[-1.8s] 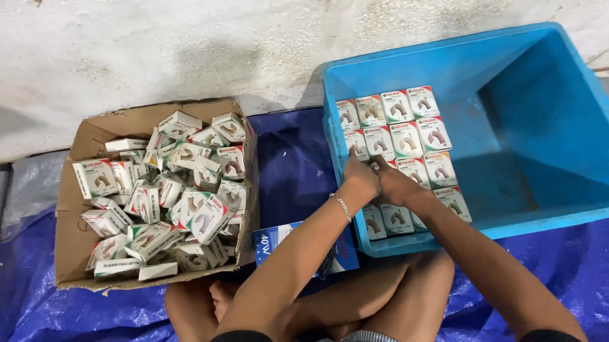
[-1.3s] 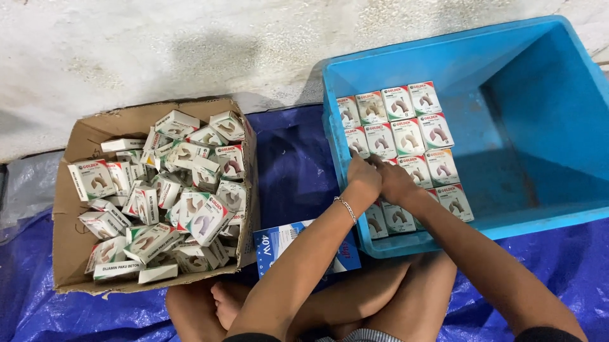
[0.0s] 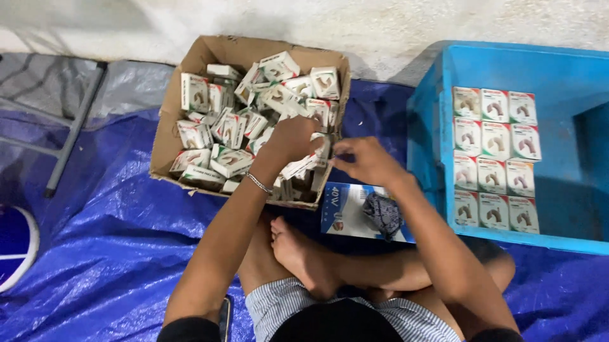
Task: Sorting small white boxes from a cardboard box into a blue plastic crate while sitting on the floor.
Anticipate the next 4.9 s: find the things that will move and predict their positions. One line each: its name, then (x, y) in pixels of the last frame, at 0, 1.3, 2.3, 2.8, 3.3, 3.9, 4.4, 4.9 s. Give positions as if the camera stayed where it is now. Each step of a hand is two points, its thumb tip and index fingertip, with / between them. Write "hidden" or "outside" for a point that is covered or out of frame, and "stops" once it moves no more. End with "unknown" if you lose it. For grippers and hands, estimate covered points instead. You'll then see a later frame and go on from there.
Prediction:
small white box with purple clamp picture: (308, 155) (335, 167) (353, 203) (357, 210) (357, 204) (357, 206) stops
dark blue patterned cloth: (383, 214) (383, 214) (382, 211) (377, 201) (358, 216) (357, 206) (371, 198) (368, 219)
left hand: (322, 139)/(316, 134) (332, 196)/(329, 141) (340, 215)/(352, 182) (344, 222)/(352, 185) (345, 222)/(348, 184) (347, 227)/(350, 185) stops
right hand: (330, 162)/(332, 151) (331, 194)/(339, 138) (376, 231)/(378, 197) (376, 205)/(377, 193) (353, 231)/(356, 222) (353, 215)/(354, 207) (370, 206)/(373, 201) (363, 229)/(368, 219)

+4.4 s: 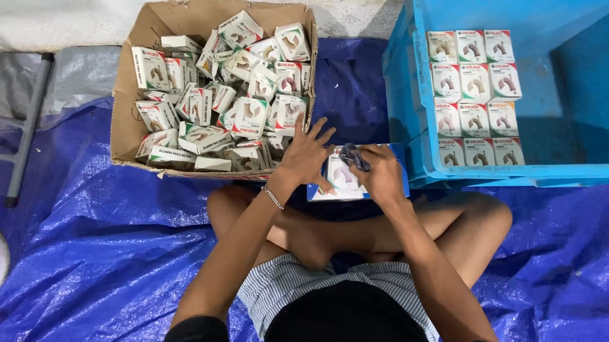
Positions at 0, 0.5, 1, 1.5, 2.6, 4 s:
dark blue patterned cloth: (353, 158) (353, 180) (341, 172) (347, 163) (352, 179) (361, 173)
right hand: (352, 164)/(354, 158) (347, 188)/(351, 177) (341, 181)/(341, 172) (341, 168)/(343, 160) (347, 190)/(357, 178) (357, 179)/(360, 172)

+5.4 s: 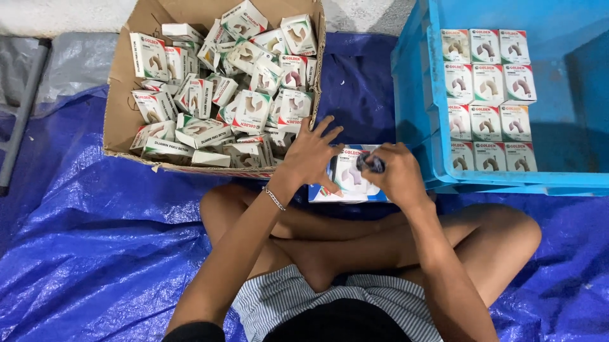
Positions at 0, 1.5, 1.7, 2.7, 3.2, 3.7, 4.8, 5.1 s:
dark blue patterned cloth: (370, 163) (367, 160) (345, 166) (370, 175) (350, 182) (356, 167) (380, 202) (385, 213)
left hand: (337, 192)/(343, 149) (340, 193)/(341, 148) (339, 192)/(340, 148) (340, 192)/(342, 148) (340, 194)/(342, 147) (340, 194)/(342, 148) (341, 196)/(340, 148) (350, 189)/(337, 146)
right hand: (363, 170)/(369, 164) (360, 163)/(364, 158) (339, 168)/(341, 165) (359, 182)/(364, 175) (338, 192)/(345, 184) (342, 170)/(344, 168) (370, 180)/(373, 179) (379, 196)/(378, 194)

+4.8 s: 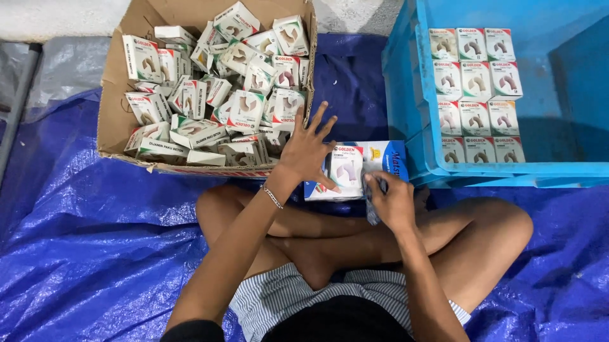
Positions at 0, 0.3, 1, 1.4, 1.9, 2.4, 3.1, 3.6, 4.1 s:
dark blue patterned cloth: (375, 197) (383, 207) (387, 188) (382, 171) (394, 203) (379, 197) (375, 199) (367, 158) (383, 179)
left hand: (337, 192)/(335, 145) (346, 185)/(332, 143) (341, 186)/(345, 155) (340, 185)/(346, 157) (352, 167)/(357, 145) (329, 189)/(334, 138) (328, 185)/(335, 142) (330, 186)/(336, 144) (343, 190)/(326, 148)
right hand: (365, 175)/(368, 174) (374, 191)/(373, 189) (377, 170)/(379, 168) (375, 151)/(374, 151) (383, 184)/(384, 182) (365, 176)/(366, 176) (364, 179)/(362, 179) (360, 136)/(359, 137) (368, 157)/(366, 156)

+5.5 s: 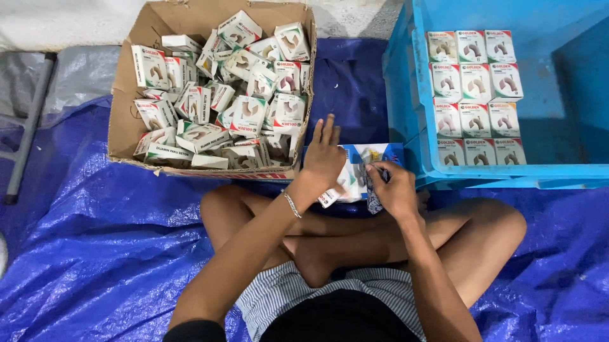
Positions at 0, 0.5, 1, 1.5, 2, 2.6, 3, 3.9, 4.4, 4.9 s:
small white box with purple clamp picture: (341, 182) (342, 175) (335, 176) (335, 176) (339, 170) (408, 103) (473, 99) (467, 114) (463, 110) (464, 100)
dark blue patterned cloth: (374, 185) (370, 162) stops
left hand: (339, 185)/(336, 153) (326, 179)/(319, 161) (332, 160)/(329, 153) (340, 176)/(331, 145) (324, 190)/(334, 139) (389, 142)/(391, 69) (446, 130)/(453, 80) (440, 124)/(448, 110) (443, 121)/(448, 108) (444, 116)/(442, 114)
right hand: (369, 166)/(369, 163) (358, 156)/(367, 146) (330, 201)/(345, 165) (342, 195)/(347, 154) (335, 194)/(343, 140) (419, 135)/(411, 76) (477, 126)/(477, 71) (472, 129)/(462, 101) (465, 128)/(459, 99) (455, 130)/(459, 120)

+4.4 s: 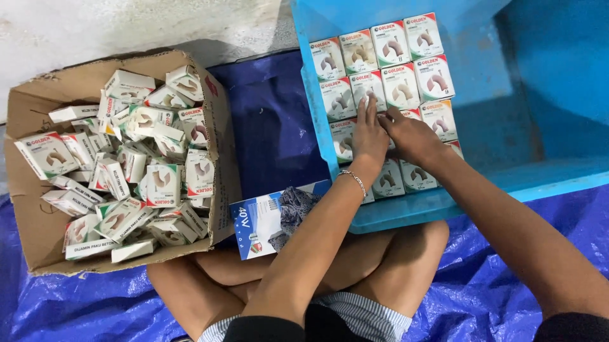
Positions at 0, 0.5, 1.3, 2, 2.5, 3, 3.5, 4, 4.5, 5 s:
small white box with purple clamp picture: (384, 136) (377, 133) (374, 140) (371, 146) stops
small white box with red and green corners: hidden hidden hidden (173, 216) (180, 219) (171, 226) (172, 230) (171, 230) (207, 236) (256, 232)
left hand: (369, 146)/(374, 128) (361, 153)/(360, 149) (278, 172)/(274, 168) (177, 210)/(168, 205) (175, 213)/(178, 216) (175, 234)/(165, 212) (170, 229)/(164, 211) (171, 212)/(170, 200) (228, 221)/(223, 201) (244, 240)/(245, 217)
right hand: (391, 154)/(380, 123) (376, 165)/(381, 150) (250, 209)/(252, 191) (145, 242)/(164, 222) (157, 247)/(168, 217) (146, 230)/(151, 211) (194, 241)/(157, 215) (169, 230)/(160, 218) (211, 249)/(212, 236) (253, 243)/(268, 227)

